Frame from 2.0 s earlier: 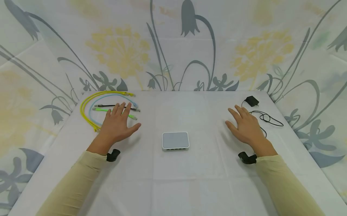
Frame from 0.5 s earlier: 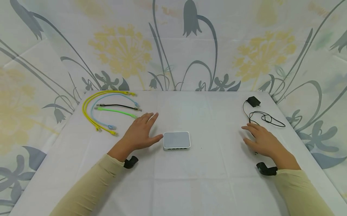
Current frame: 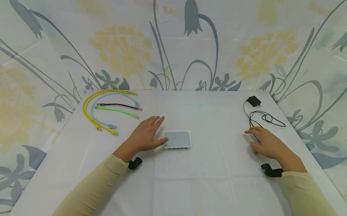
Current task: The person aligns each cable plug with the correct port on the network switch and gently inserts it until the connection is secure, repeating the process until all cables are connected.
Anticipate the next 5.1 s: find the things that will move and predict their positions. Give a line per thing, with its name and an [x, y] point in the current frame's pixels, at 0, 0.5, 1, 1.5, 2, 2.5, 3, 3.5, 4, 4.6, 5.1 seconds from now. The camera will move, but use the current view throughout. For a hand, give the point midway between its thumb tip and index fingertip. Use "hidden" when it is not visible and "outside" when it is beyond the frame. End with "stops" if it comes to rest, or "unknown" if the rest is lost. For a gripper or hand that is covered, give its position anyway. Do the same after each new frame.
black power adapter with cord: [264, 116] [264, 116] [264, 116] [264, 116] [264, 116] [264, 117] [264, 117] [263, 119] [261, 121] [258, 122] [255, 122]
left hand: [167, 127] [172, 131] [175, 133] [178, 135] [180, 139] [180, 140] [178, 138] stops
right hand: [250, 138] [258, 143] [259, 148] [259, 150] [257, 149] [251, 146] [242, 140] [230, 135] [220, 131] [213, 130] [208, 132]

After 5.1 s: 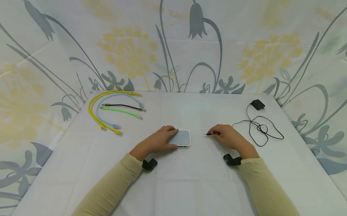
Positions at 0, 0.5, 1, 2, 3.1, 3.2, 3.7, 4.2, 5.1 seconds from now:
black power adapter with cord: [259, 125] [257, 125] [254, 125] [250, 125] stops
right hand: [211, 134] [208, 135] [205, 135] [200, 137] [199, 138] unknown

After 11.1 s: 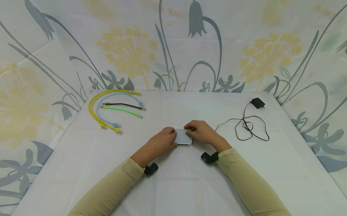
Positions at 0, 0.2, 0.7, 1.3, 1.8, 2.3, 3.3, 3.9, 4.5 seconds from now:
white and gray network switch: [182, 137] [181, 136] [183, 135] [183, 132] [183, 131] stops
black power adapter with cord: [247, 124] [247, 124] [247, 124] [246, 124] [244, 125] [241, 128] [241, 128] [240, 130] [239, 131]
left hand: [178, 139] [178, 137] [179, 135] [179, 132] [179, 129] [179, 127] [182, 130] stops

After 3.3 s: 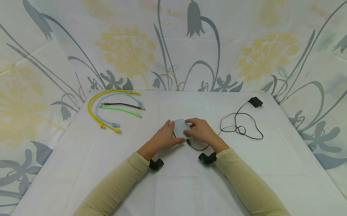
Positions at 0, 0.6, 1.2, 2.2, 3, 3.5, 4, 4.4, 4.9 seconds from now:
right hand: [186, 126] [186, 128] [187, 128] [183, 126] [179, 126] [180, 130] stops

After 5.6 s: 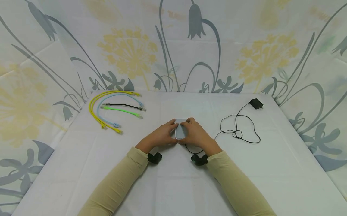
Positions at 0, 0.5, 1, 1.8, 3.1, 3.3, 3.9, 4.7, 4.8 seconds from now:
left hand: [180, 131] [180, 132] [176, 128] [159, 117] [143, 115] [143, 115] [141, 115] stops

